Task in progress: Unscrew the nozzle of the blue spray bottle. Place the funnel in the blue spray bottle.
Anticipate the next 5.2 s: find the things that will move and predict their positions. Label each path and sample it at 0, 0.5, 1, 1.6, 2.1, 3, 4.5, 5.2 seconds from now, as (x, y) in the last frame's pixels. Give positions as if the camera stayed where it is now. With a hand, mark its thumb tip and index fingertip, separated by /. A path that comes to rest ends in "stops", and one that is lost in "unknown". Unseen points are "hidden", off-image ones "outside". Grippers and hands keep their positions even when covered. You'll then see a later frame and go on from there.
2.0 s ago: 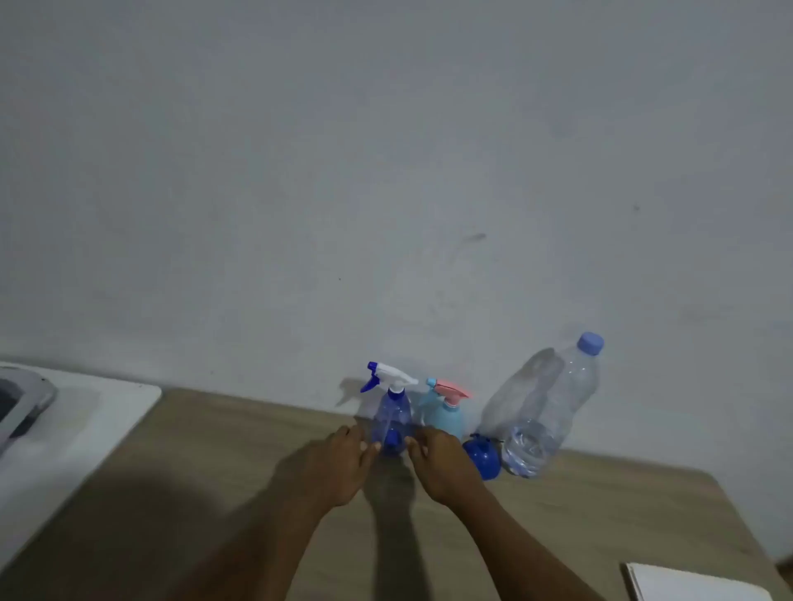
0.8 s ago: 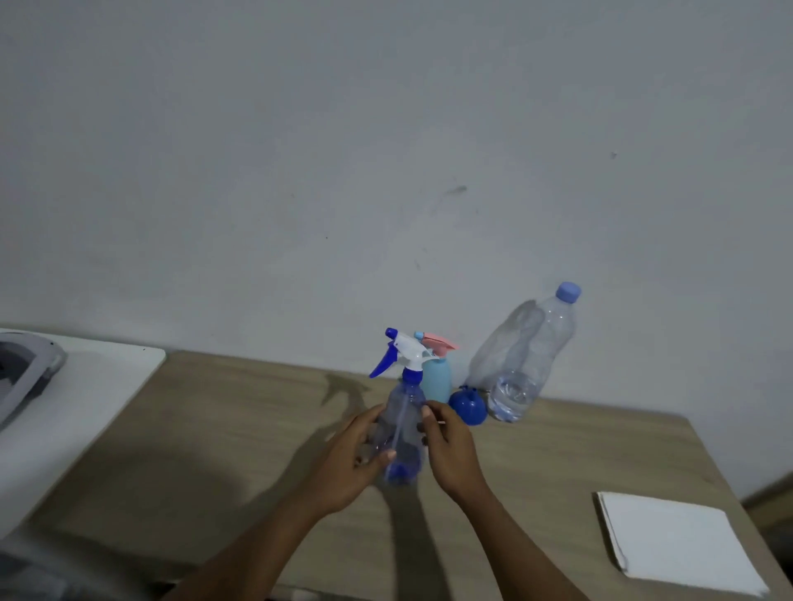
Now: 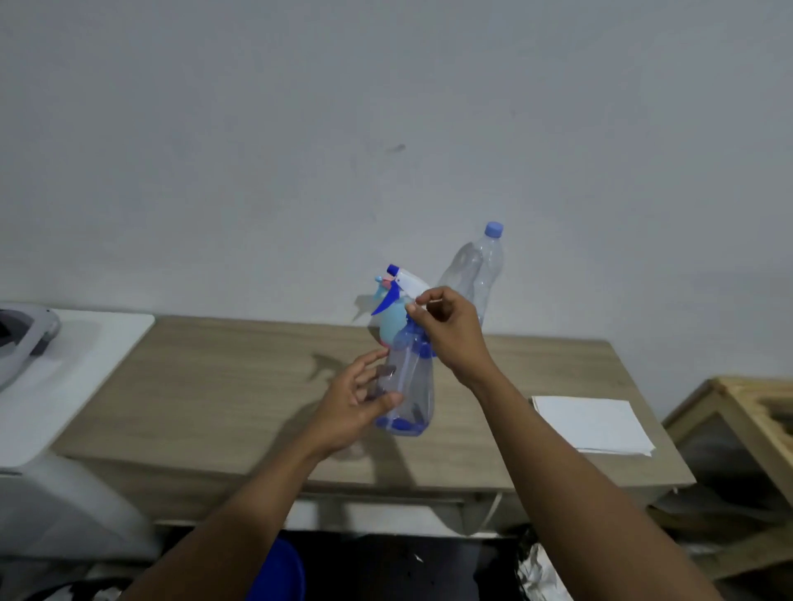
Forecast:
translucent blue spray bottle: (408, 384) (403, 390) (400, 388) (396, 391) (396, 388) (393, 382) (371, 398) (364, 405)
white and blue spray nozzle: (408, 285) (402, 291) (397, 285) (397, 287) (401, 288) (393, 285) (434, 388) (432, 404)
left hand: (405, 397)/(389, 352) (392, 407)/(386, 358) (396, 402)/(383, 353) (398, 416)/(383, 351) (397, 410)/(383, 353) (392, 409)/(378, 349) (374, 426)/(362, 381) (367, 436)/(355, 384)
right hand: (410, 306)/(416, 309) (404, 314)/(411, 313) (397, 310)/(410, 306) (395, 313)/(408, 309) (412, 315)/(411, 311) (407, 314)/(402, 304) (451, 396)/(442, 392) (445, 376)/(450, 374)

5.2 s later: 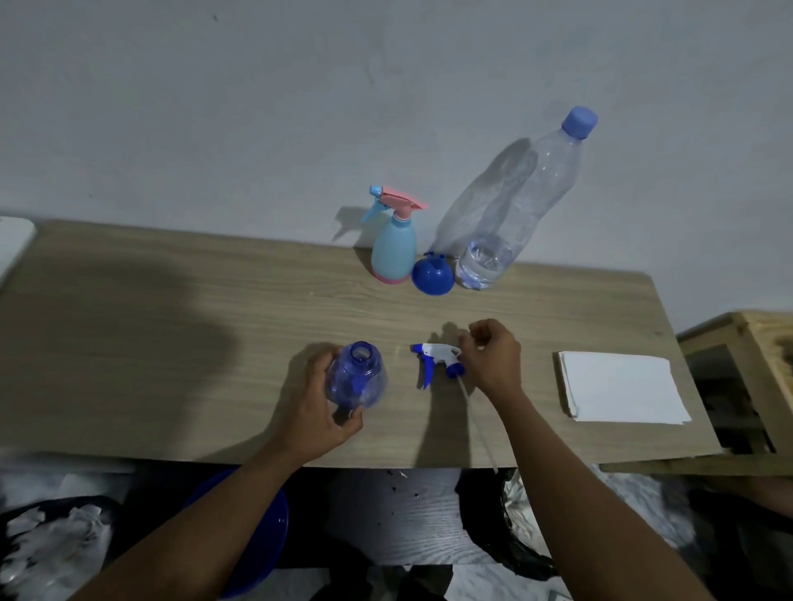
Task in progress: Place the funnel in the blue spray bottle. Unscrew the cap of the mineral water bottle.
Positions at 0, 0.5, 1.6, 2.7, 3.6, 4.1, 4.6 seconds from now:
blue funnel: (432, 274) (427, 276) (432, 311) (367, 332) stops
clear mineral water bottle: (523, 206) (523, 206) (523, 206) (523, 206) (528, 213) (545, 242) (588, 369)
light blue bottle cap: (579, 121) (579, 121) (579, 121) (579, 121) (576, 123) (595, 168) (664, 303)
left hand: (361, 415)/(344, 350) (358, 398)/(332, 351) (360, 402)/(330, 344) (350, 411)/(341, 361) (534, 216)/(508, 180) (551, 228)/(539, 188) (593, 378)/(623, 329)
right hand: (462, 334)/(468, 329) (420, 289)/(438, 262) (445, 299)/(446, 292) (378, 322)/(401, 283) (598, 197)/(587, 183) (614, 235)/(607, 203) (678, 368)/(659, 337)

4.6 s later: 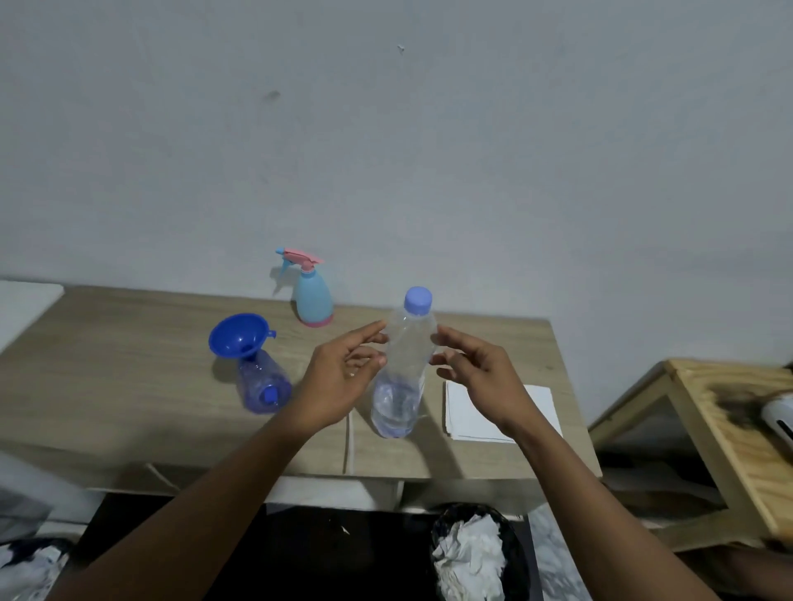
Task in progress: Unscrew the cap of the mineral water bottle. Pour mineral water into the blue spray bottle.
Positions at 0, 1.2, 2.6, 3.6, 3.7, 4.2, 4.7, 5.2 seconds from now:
clear mineral water bottle: (404, 366) (404, 380) (400, 372) (403, 369) (403, 368) (402, 368) (399, 367) (323, 354)
light blue bottle cap: (418, 300) (417, 308) (411, 300) (451, 405) (444, 431) hidden hidden hidden
left hand: (380, 360)/(384, 317) (397, 386)/(379, 325) (390, 379)/(375, 321) (390, 383)/(375, 326) (389, 383)/(376, 326) (382, 383)/(384, 344) (313, 390)/(306, 360) (211, 369)/(191, 324)
right hand: (452, 355)/(437, 331) (404, 318)/(411, 291) (407, 303)/(407, 290) (444, 412)/(450, 399) (440, 441)/(441, 429) (424, 428)/(447, 387) (375, 380)/(436, 325) (307, 363)/(351, 296)

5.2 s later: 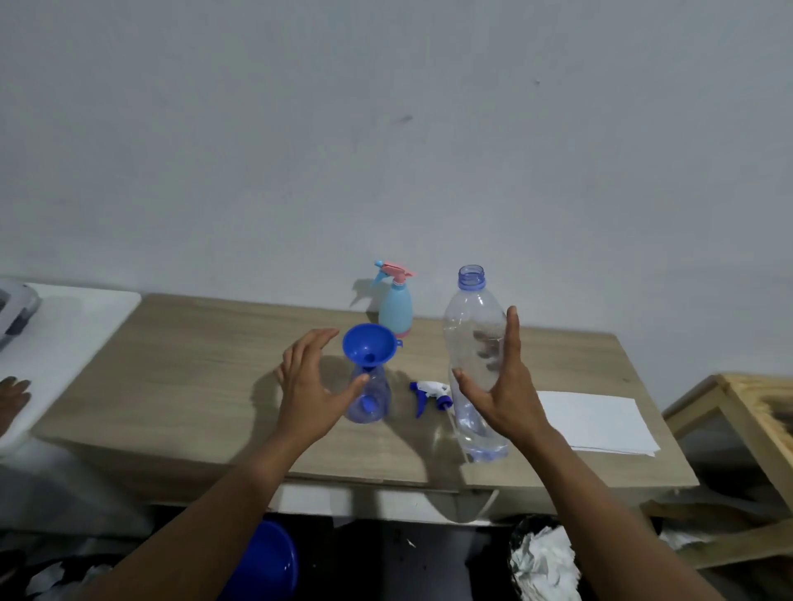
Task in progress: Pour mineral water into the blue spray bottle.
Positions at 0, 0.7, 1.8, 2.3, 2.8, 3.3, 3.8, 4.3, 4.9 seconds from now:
blue funnel: (370, 346) (370, 346) (370, 346) (370, 346) (370, 346) (370, 346) (370, 346) (370, 346) (380, 332)
clear mineral water bottle: (477, 363) (470, 405) (491, 391) (497, 389) (492, 387) (528, 371) (535, 363) stops
left hand: (363, 376)/(336, 333) (375, 366)/(349, 326) (379, 368)/(351, 325) (378, 370)/(351, 326) (376, 375)/(350, 330) (375, 375)/(351, 332) (371, 376)/(339, 326) (357, 414)/(340, 378) (356, 416)/(344, 383)
right hand: (455, 372)/(511, 308) (438, 408)/(438, 320) (473, 402)/(437, 319) (473, 400)/(436, 319) (458, 382)/(480, 297) (507, 370)/(581, 324) (508, 378)/(588, 353) (405, 369)/(423, 345) (366, 354)/(399, 297)

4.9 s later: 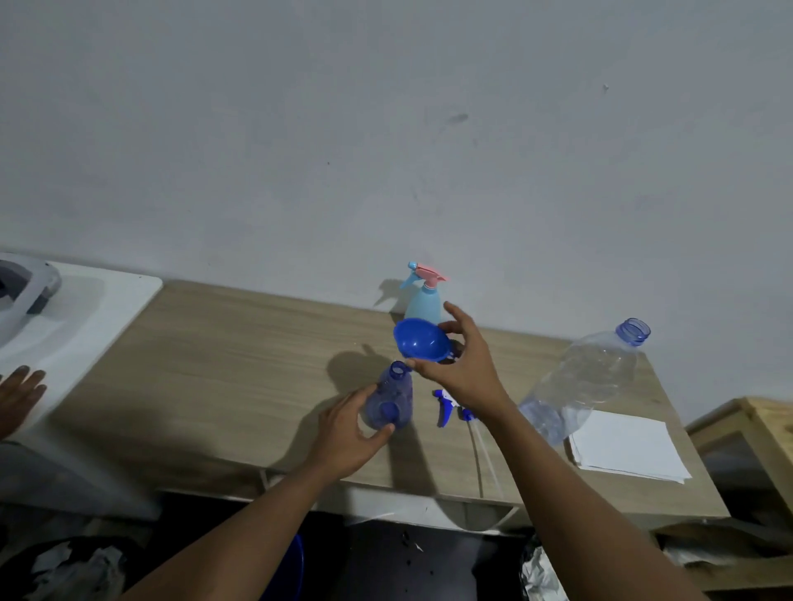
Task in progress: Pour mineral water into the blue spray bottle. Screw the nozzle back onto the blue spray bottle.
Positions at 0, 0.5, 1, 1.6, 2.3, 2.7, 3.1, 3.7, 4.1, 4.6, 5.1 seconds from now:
translucent blue spray bottle: (389, 399) (389, 399) (389, 399) (393, 399) (395, 397) (398, 394) (411, 393) (419, 383) (421, 385) (427, 382) (426, 374)
white and blue spray nozzle: (447, 401) (447, 401) (447, 401) (454, 397) (462, 372) (500, 242) (499, 212) (438, 294) (436, 294) (442, 283) (446, 276)
blue funnel: (421, 341) (444, 436) (431, 456) (434, 463) stops
left hand: (392, 426)/(378, 389) (393, 418)/(382, 376) (390, 420)/(381, 375) (392, 418)/(382, 375) (401, 409)/(388, 365) (402, 407)/(388, 361) (415, 419)/(404, 362) (421, 411)/(410, 351) (422, 411)/(412, 349) (427, 401)/(415, 343) (428, 399)/(415, 339)
right hand: (410, 365)/(445, 306) (432, 463)/(450, 420) (418, 479)/(439, 420) (464, 408)/(468, 384) (470, 383)/(476, 367) (494, 266)/(518, 252) (492, 245)/(522, 222) (444, 322)/(460, 302) (449, 324)/(436, 313) (452, 319)/(443, 304) (452, 314)/(442, 297)

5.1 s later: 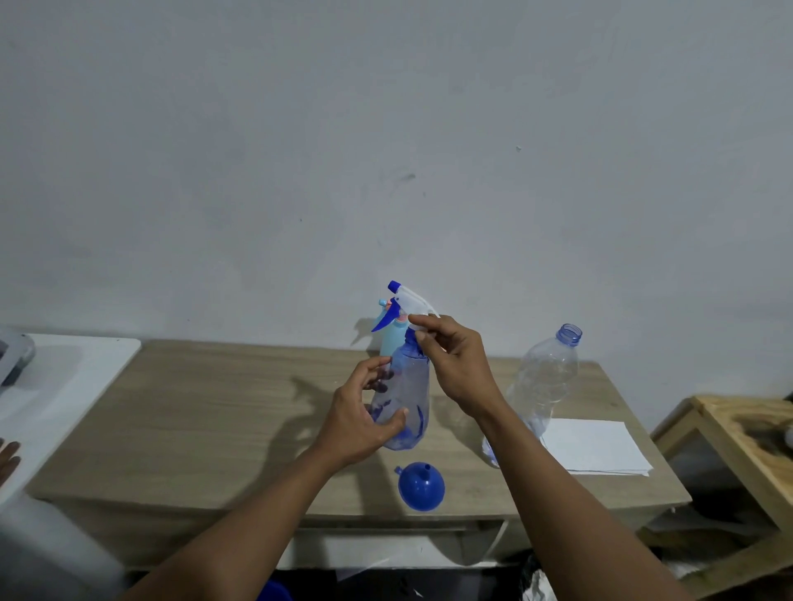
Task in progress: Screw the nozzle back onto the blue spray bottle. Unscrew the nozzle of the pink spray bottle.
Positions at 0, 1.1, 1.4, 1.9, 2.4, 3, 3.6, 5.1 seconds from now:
translucent blue spray bottle: (404, 397) (406, 392) (404, 390) (406, 390) (417, 416) (473, 497) (480, 511) (344, 342)
white and blue spray nozzle: (410, 301) (415, 298) (413, 295) (420, 295) (433, 325) (438, 402) (428, 420) (339, 302)
left hand: (407, 411)/(390, 358) (410, 406)/(393, 351) (408, 404)/(390, 349) (410, 403)/(390, 351) (420, 437)/(402, 386) (336, 501)/(308, 463) (335, 506)/(309, 463) (344, 482)/(305, 431)
right hand: (419, 333)/(408, 318) (412, 330)/(411, 308) (413, 327)/(409, 307) (421, 328)/(419, 304) (422, 330)/(418, 330) (432, 392)/(419, 398) (418, 410)/(427, 441) (353, 307)/(349, 299)

